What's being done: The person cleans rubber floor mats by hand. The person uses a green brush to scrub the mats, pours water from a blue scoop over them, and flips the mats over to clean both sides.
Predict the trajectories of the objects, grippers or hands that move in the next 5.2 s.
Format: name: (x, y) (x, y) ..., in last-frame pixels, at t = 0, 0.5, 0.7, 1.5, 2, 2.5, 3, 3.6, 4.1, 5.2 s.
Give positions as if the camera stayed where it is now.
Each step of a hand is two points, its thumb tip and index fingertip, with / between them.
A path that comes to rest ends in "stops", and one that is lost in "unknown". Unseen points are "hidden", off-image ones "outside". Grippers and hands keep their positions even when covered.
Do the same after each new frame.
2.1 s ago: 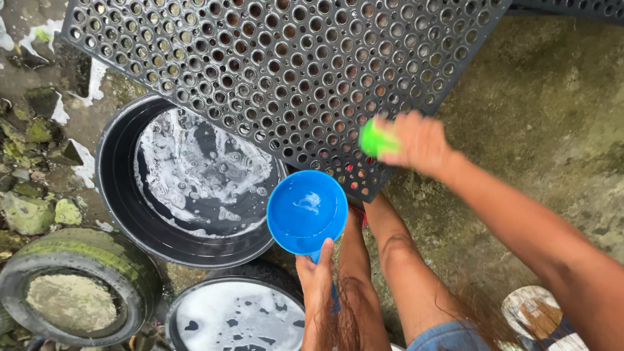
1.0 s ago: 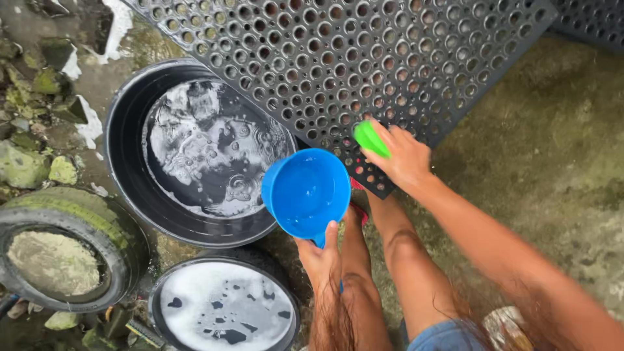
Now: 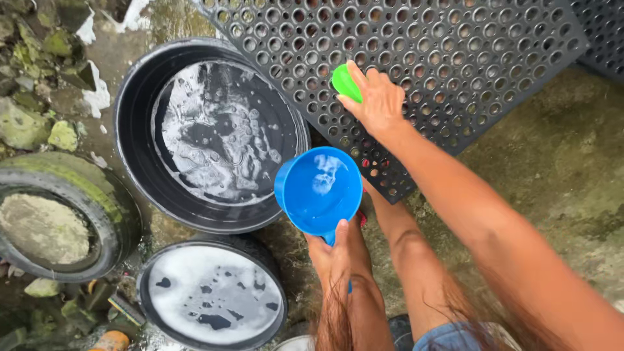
blue plastic scoop: (319, 191) (306, 186) (303, 178) (299, 179) (291, 173) (291, 173) (293, 165) (319, 127) (287, 154) (249, 202)
green scrub brush: (347, 84) (334, 135) (310, 103) (317, 94) (289, 80) (317, 130) (322, 112) (448, 18) (360, 123) (374, 65)
left hand: (343, 223)/(311, 209) (338, 214)/(291, 213) (337, 208)/(282, 213) (333, 197)/(300, 194) (325, 197)/(302, 193) (325, 192)/(301, 191) (330, 192)/(283, 194) (348, 171)/(289, 164) (324, 179)/(299, 173) (274, 204)/(246, 217)
right hand: (350, 116)/(356, 76) (339, 147)/(331, 109) (327, 129)/(310, 98) (336, 119)/(312, 84) (308, 113)/(289, 74) (330, 138)/(307, 108) (329, 125)/(314, 90) (417, 56)/(453, 10) (364, 130)/(380, 80) (364, 96)/(386, 52)

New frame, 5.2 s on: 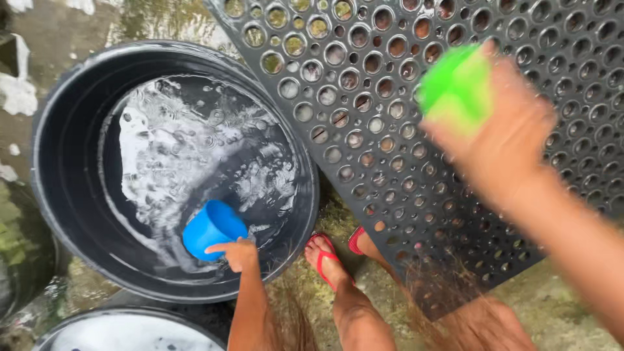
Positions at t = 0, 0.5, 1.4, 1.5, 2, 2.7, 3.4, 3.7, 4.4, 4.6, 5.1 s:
blue plastic scoop: (215, 231) (255, 183) (349, 259) (343, 262) (368, 258) (425, 255) (437, 237) (447, 245) (482, 244) (481, 240) (471, 251)
green scrub brush: (456, 90) (378, 176) (383, 195) (413, 248) (483, 157) (436, 183) (546, 107) (538, 131) (507, 176) (546, 175) (481, 236)
left hand: (247, 233)/(210, 250) (274, 212)/(269, 211) (363, 318)/(301, 293) (362, 321)/(301, 294) (386, 319)/(321, 293) (448, 327)/(370, 302) (455, 311)/(380, 280) (462, 314)/(390, 278) (488, 317)/(423, 272) (489, 317)/(421, 269) (482, 326)/(419, 279)
right hand: (434, 132)/(478, 74) (386, 200)/(401, 133) (383, 223)/(394, 183) (402, 252)/(410, 211) (460, 187)/(493, 140) (450, 186)/(460, 139) (512, 135)/(578, 92) (518, 168)/(569, 112) (493, 194)/(526, 155) (529, 184)/(574, 151) (475, 229)/(502, 182)

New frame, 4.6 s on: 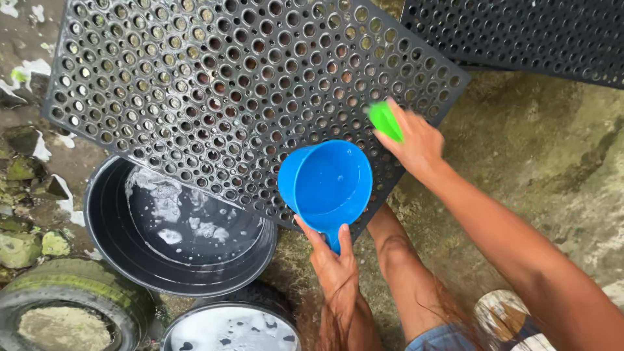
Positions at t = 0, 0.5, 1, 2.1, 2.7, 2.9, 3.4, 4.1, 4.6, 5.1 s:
blue plastic scoop: (327, 185) (322, 194) (337, 199) (327, 199) (309, 208) (300, 209) (318, 208) (354, 173) (340, 134) (327, 148)
green scrub brush: (385, 121) (371, 179) (404, 144) (390, 169) (328, 143) (346, 186) (387, 180) (357, 127) (362, 74) (456, 96)
black perforated rubber mat: (249, 90) (249, 90) (249, 90) (249, 90) (249, 90) (249, 90) (249, 90) (249, 90) (249, 90) (261, 81)
left hand: (344, 229)/(296, 216) (342, 236)/(293, 222) (351, 240)/(303, 222) (343, 240)/(295, 225) (327, 245)/(283, 233) (321, 247)/(278, 235) (333, 250)/(286, 235) (370, 219)/(321, 198) (358, 183)/(302, 164) (345, 191)/(291, 178)
right hand: (379, 132)/(393, 97) (366, 176)/(368, 137) (386, 158)/(412, 134) (376, 177)/(393, 147) (327, 159)/(343, 134) (342, 192)/(344, 157) (388, 192)/(389, 161) (373, 127)/(387, 99) (364, 90)/(396, 58) (453, 85)/(465, 79)

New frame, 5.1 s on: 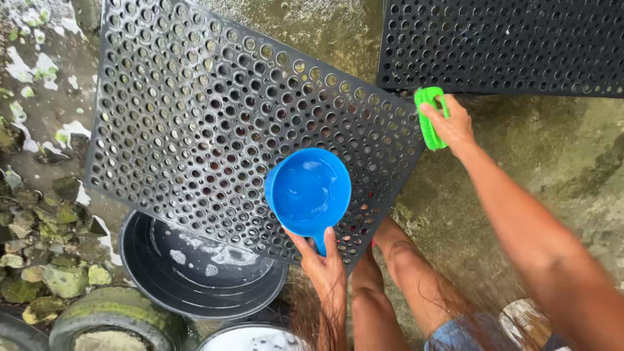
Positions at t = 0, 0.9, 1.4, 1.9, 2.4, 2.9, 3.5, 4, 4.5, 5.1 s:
blue plastic scoop: (308, 192) (317, 199) (305, 202) (302, 210) (289, 230) (292, 228) (294, 232) (273, 215) (233, 196) (246, 192)
green scrub brush: (432, 118) (332, 117) (349, 138) (362, 203) (338, 209) (355, 204) (312, 108) (278, 163) (302, 167) (245, 65)
black perforated rubber mat: (249, 137) (226, 148) stops
left hand: (327, 230)/(280, 222) (341, 240)/(291, 234) (323, 238)/(283, 233) (321, 245)/(285, 237) (312, 264)/(278, 257) (313, 261)/(278, 254) (315, 264)/(279, 262) (314, 248)/(268, 250) (265, 221)/(222, 234) (274, 221)/(237, 231)
right hand: (426, 109)/(439, 100) (331, 146)/(335, 113) (348, 152)/(353, 121) (363, 207)/(360, 171) (343, 217)/(344, 187) (356, 216)/(358, 181) (317, 134)/(310, 95) (296, 183)/(281, 157) (292, 149)/(263, 119) (260, 96)/(241, 54)

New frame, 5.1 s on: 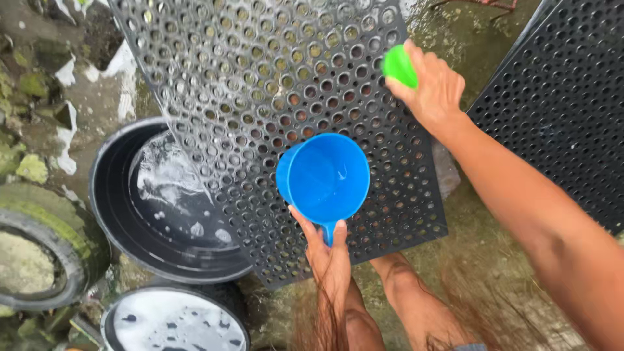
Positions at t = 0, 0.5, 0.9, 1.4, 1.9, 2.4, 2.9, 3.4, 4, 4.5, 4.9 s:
blue plastic scoop: (324, 178) (324, 177) (329, 181) (332, 180) (299, 216) (297, 209) (323, 173) (271, 189) (260, 197) (212, 239) (209, 227)
green scrub brush: (400, 66) (391, 48) (369, 48) (355, 103) (343, 183) (363, 189) (301, 101) (376, 74) (338, 193) (311, 225) (296, 216)
left hand: (340, 223)/(288, 208) (343, 223)/(291, 209) (347, 226)/(294, 212) (351, 226)/(300, 215) (336, 248)/(291, 242) (333, 251)/(288, 243) (336, 238)/(324, 216) (310, 228)/(252, 226) (293, 236)/(238, 236) (241, 256)/(208, 273) (230, 240)/(197, 243)
right hand: (389, 100)/(405, 55) (384, 94)/(399, 41) (363, 91)/(372, 39) (363, 121)/(358, 76) (346, 177)/(325, 151) (364, 199)/(343, 168) (306, 131)/(306, 95) (376, 113)/(385, 69) (349, 202)/(347, 159) (325, 235)/(313, 192) (308, 218)/(295, 179)

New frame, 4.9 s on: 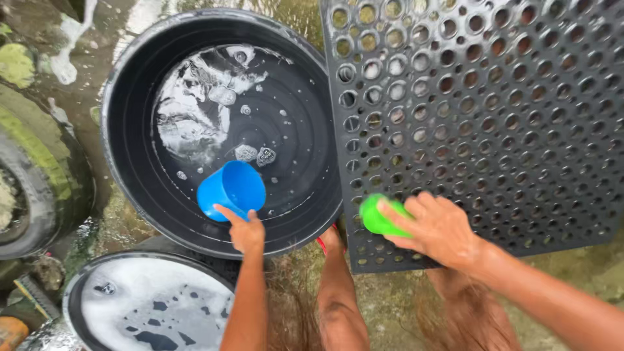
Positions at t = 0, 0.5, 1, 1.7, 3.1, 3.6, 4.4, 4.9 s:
blue plastic scoop: (231, 192) (274, 170) (283, 188) (349, 233) (345, 261) (323, 288) (230, 122) outside
green scrub brush: (385, 216) (361, 200) (406, 99) (542, 189) (457, 223) (463, 240) (571, 198) (618, 27)
black perforated rubber mat: (483, 83) (483, 83) (483, 83) (483, 83) (428, 77) (448, 98) (446, 57) outside
left hand: (253, 214)/(213, 209) (285, 187)/(252, 182) (294, 230)/(247, 210) (348, 288)/(299, 250) (343, 313)/(289, 280) (330, 348)/(273, 312) (294, 172)/(287, 178) (246, 8)/(223, 12)
right hand: (399, 222)/(401, 168) (379, 216)/(375, 169) (386, 120)/(426, 84) (502, 206)/(559, 196) (460, 220)/(470, 211) (464, 239)/(480, 225) (577, 193)/(569, 190) (616, 16)/(623, 8)

